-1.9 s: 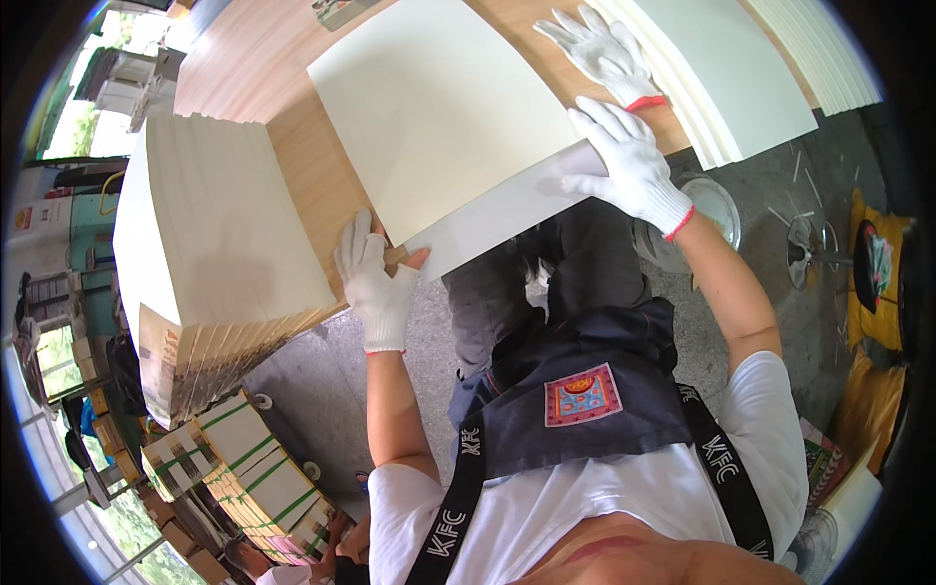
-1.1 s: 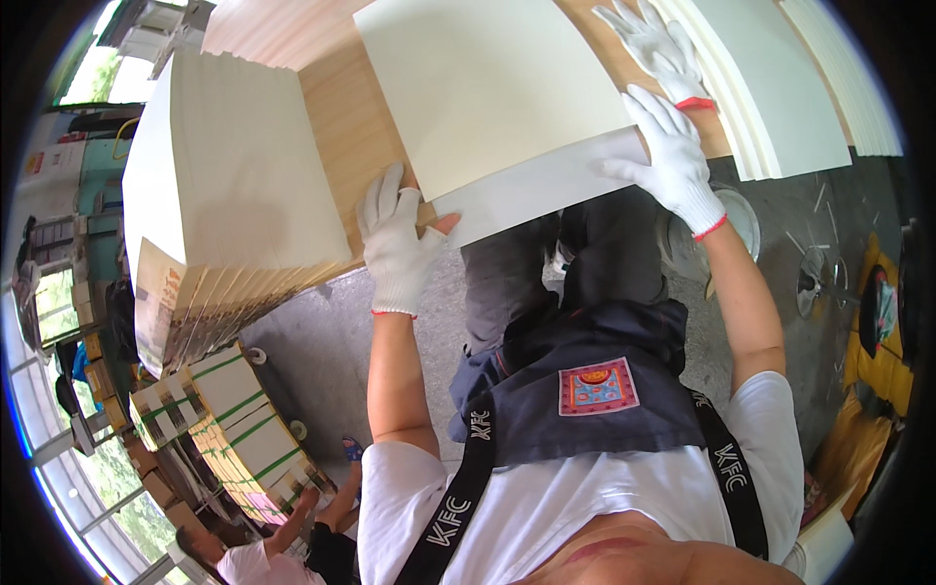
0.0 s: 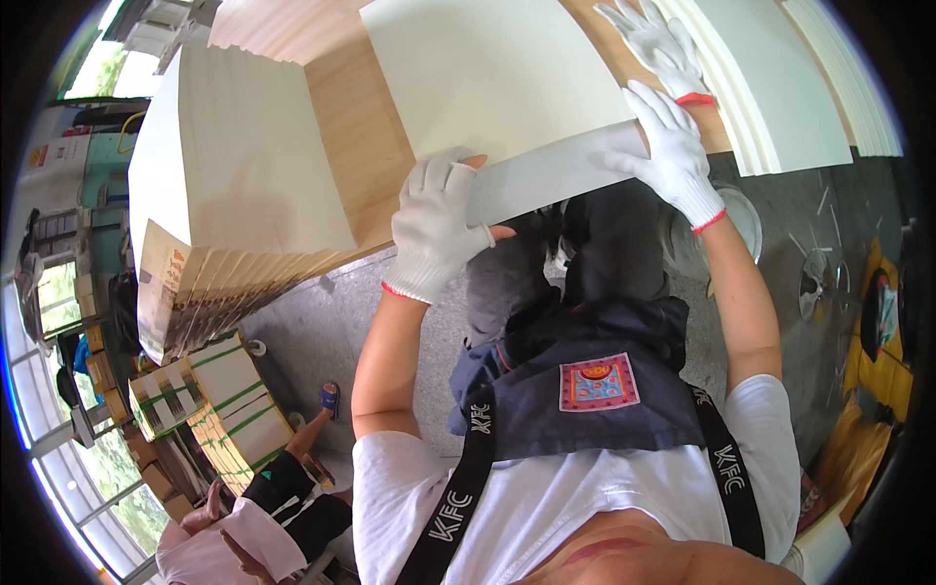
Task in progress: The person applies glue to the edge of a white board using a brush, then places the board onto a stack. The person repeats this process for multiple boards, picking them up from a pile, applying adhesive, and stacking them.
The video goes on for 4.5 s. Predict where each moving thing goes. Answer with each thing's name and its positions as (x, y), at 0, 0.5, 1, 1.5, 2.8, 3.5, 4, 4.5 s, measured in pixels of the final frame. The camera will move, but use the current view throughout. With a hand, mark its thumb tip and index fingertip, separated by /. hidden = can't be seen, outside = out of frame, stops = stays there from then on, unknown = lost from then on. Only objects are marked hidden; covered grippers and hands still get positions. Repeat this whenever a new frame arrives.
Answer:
batch of white sheets with a printed edge: (490, 73) (482, 64) (478, 58) (481, 53) (499, 49) (485, 50) (481, 54) (429, 26)
spare white glove with red cuff: (661, 48) (661, 48) (661, 48) (661, 48) (431, 174) (674, 64) stops
grey-white rectangular sheet: (553, 174) (575, 171) stops
left hand: (490, 220)/(473, 166) (476, 192)/(489, 162) (459, 154)/(441, 156) (465, 152)/(526, 109) (557, 126)/(530, 109) (533, 170)/(550, 129) (436, 141)/(437, 133) (349, 77)/(328, 58)
right hand: (606, 156)/(631, 87) (562, 120)/(592, 113) (564, 112)/(587, 102) (560, 108)/(578, 99) (476, 183)/(472, 176) (586, 122)/(568, 94) (607, 93)/(604, 42) (543, 45)/(530, 30)

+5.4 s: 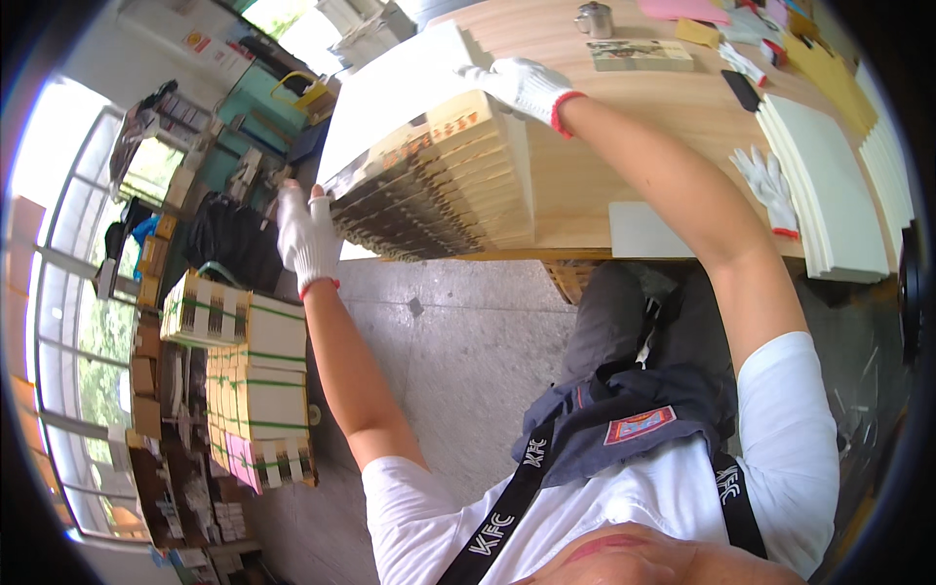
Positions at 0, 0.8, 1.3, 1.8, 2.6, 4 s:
batch of white sheets with a printed edge: (402, 102) (491, 110) stops
batch of white sheets with a printed edge: (826, 178) (847, 204) (861, 211) (840, 179) (667, 159) (670, 163)
grey-white rectangular sheet: (651, 231) (651, 231) (651, 231) (651, 231) (651, 231) (668, 258)
left hand: (314, 184)/(294, 182) (802, 214)/(804, 226) (809, 181)/(807, 188) (774, 127)/(780, 134) (594, 190)/(590, 180) (604, 255)/(585, 211)
right hand: (463, 78)/(492, 91) (736, 293)/(726, 298) (815, 276)/(821, 257) (882, 232)/(862, 231) (728, 189)/(736, 175) (717, 253)/(742, 214)

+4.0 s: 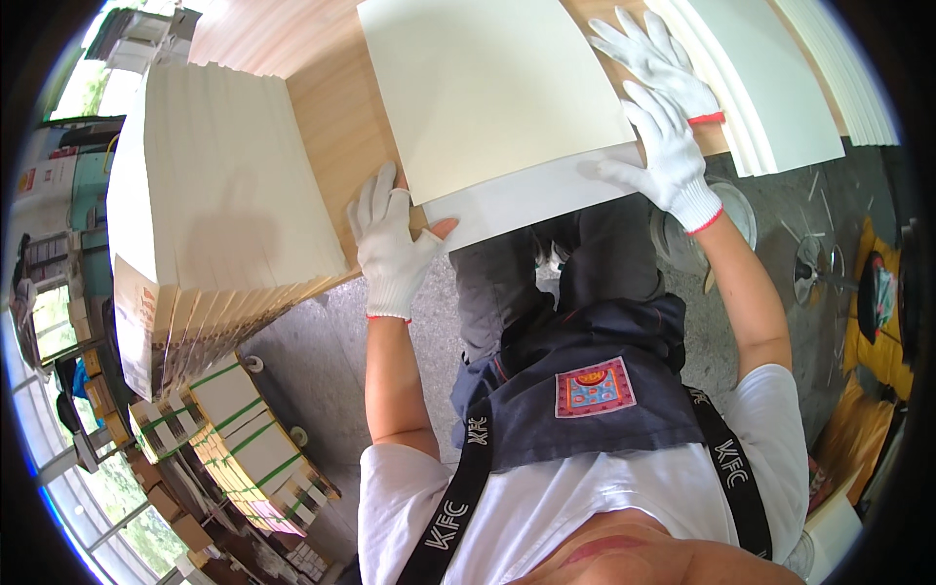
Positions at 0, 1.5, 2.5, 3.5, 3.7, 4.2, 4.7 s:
batch of white sheets with a printed edge: (490, 80) (489, 83) (489, 83) (489, 83) (495, 70) (486, 61) (482, 60)
grey-white rectangular sheet: (534, 196) (534, 194) (535, 194) (534, 189) (554, 186) stops
left hand: (449, 222)/(404, 179) (447, 219)/(405, 179) (447, 220)/(404, 180) (465, 225)/(430, 167) (487, 232)/(473, 162) (459, 179)/(461, 164) (462, 160)/(437, 160)
right hand: (604, 163)/(628, 103) (601, 166)/(628, 90) (596, 168)/(623, 89) (601, 160)/(625, 88) (601, 159)/(623, 87) (576, 132)/(595, 102) (572, 120)/(586, 112)

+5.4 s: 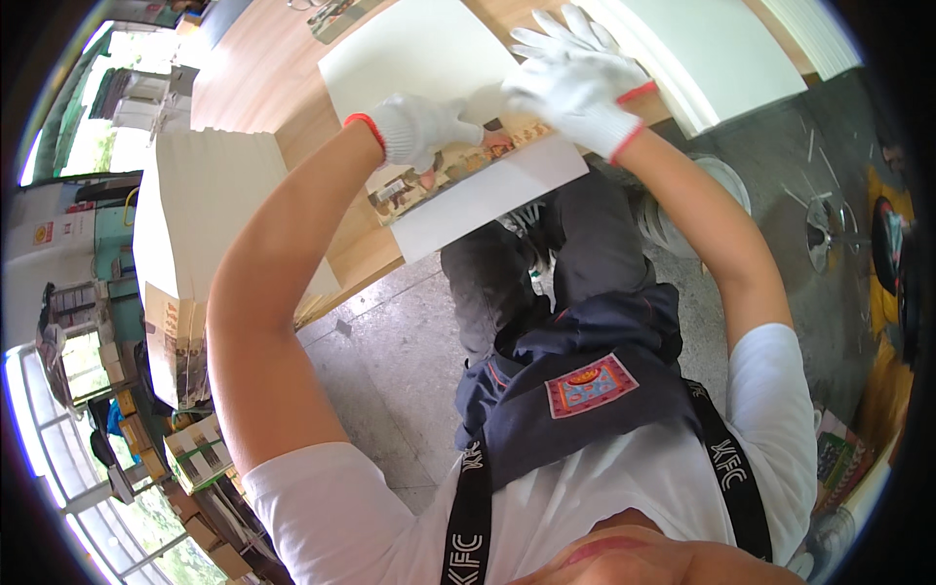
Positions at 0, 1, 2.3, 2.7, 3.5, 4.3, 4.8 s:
batch of white sheets with a printed edge: (424, 80) (435, 83) (419, 80) (332, 103) (161, 258) (202, 220) (202, 220)
batch of white sheets with a printed edge: (717, 51) (717, 51) (717, 51) (717, 51) (717, 51) (717, 51) (707, 24)
spare white glove with red cuff: (588, 48) (372, 241) (588, 54) stops
grey-white rectangular sheet: (490, 197) (490, 197) (490, 197) (490, 197) (490, 197) (436, 189) (490, 182)
left hand: (422, 175)/(492, 140) (445, 158)/(504, 130) (374, 164)/(379, 155) (271, 147)/(259, 133) (164, 369)/(181, 362) (570, 54)/(587, 57) (613, 26)/(629, 46)
right hand: (523, 88)/(524, 74) (409, 222)/(400, 212) (537, 84)/(513, 54) (443, 96)/(430, 112) (182, 198)/(216, 184) (474, 201)/(472, 196) (600, 231)/(588, 234)

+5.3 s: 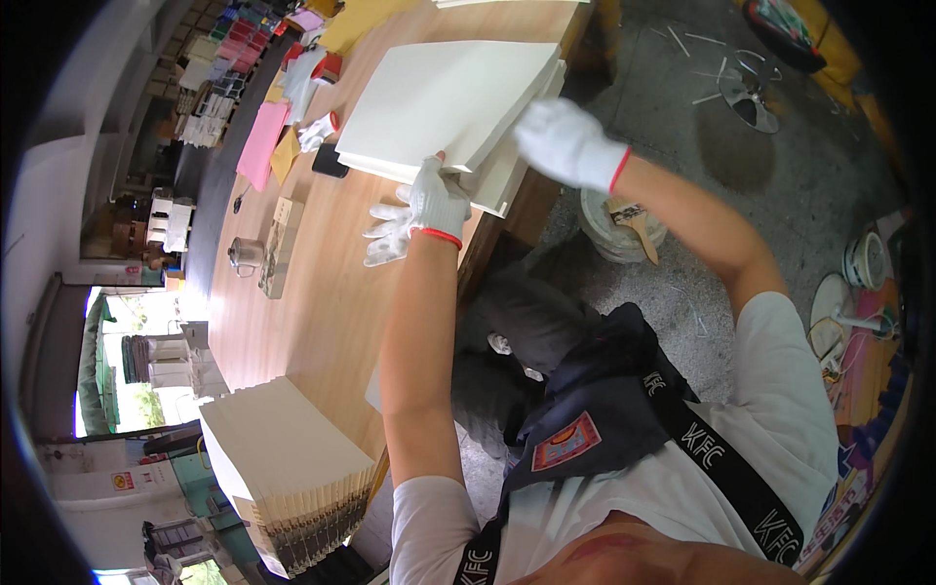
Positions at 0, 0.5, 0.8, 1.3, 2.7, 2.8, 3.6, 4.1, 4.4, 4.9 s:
batch of white sheets with a printed edge: (446, 105) (395, 183) (345, 312) (356, 314) (360, 315) (360, 315) (351, 308) (348, 306) (344, 302) (352, 301)
grey-white rectangular sheet: (374, 388) (374, 388) (374, 388) (374, 388) (406, 366) stops
left hand: (430, 152)/(439, 151) (332, 262)/(334, 242) (326, 374)/(322, 357) (363, 371)/(350, 369) (407, 399)/(371, 393) (406, 399)/(371, 393) (424, 395)/(382, 371) (400, 391)/(387, 368) (380, 369)/(375, 366) (385, 369)/(357, 340)
right hand: (532, 146)/(526, 137) (467, 114)/(465, 124) (396, 241)/(399, 240) (403, 263)/(412, 246) (449, 314)/(426, 245) (450, 311)/(425, 247) (449, 307)/(422, 246) (412, 319)/(416, 301) (399, 312)/(409, 286) (399, 307)/(406, 288)

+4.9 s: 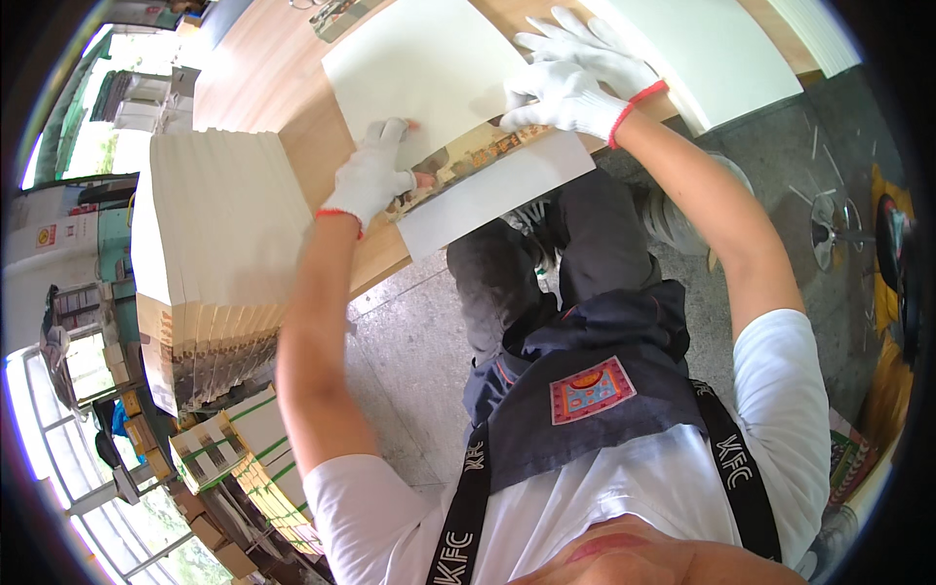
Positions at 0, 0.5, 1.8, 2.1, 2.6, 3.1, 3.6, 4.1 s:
batch of white sheets with a printed edge: (431, 88) (439, 78) (448, 77) (435, 76) (416, 85) (431, 81) (386, 73) (118, 276)
spare white glove with red cuff: (594, 54) (601, 48) (368, 239) (466, 174) (583, 40) (594, 45) stops
left hand: (426, 183)/(411, 132) (428, 176)/(510, 136) (495, 140)/(497, 120) (454, 148)/(484, 127) (490, 168)/(499, 135) (398, 180)/(403, 173) (298, 115)/(308, 108) (130, 404)/(128, 380)
right hand: (504, 125)/(520, 112) (548, 56)/(532, 33) (392, 225)/(383, 213) (507, 175)/(497, 163) (548, 96)/(528, 71) (556, 86)/(536, 45) (481, 58)/(467, 72) (147, 196)/(156, 182)

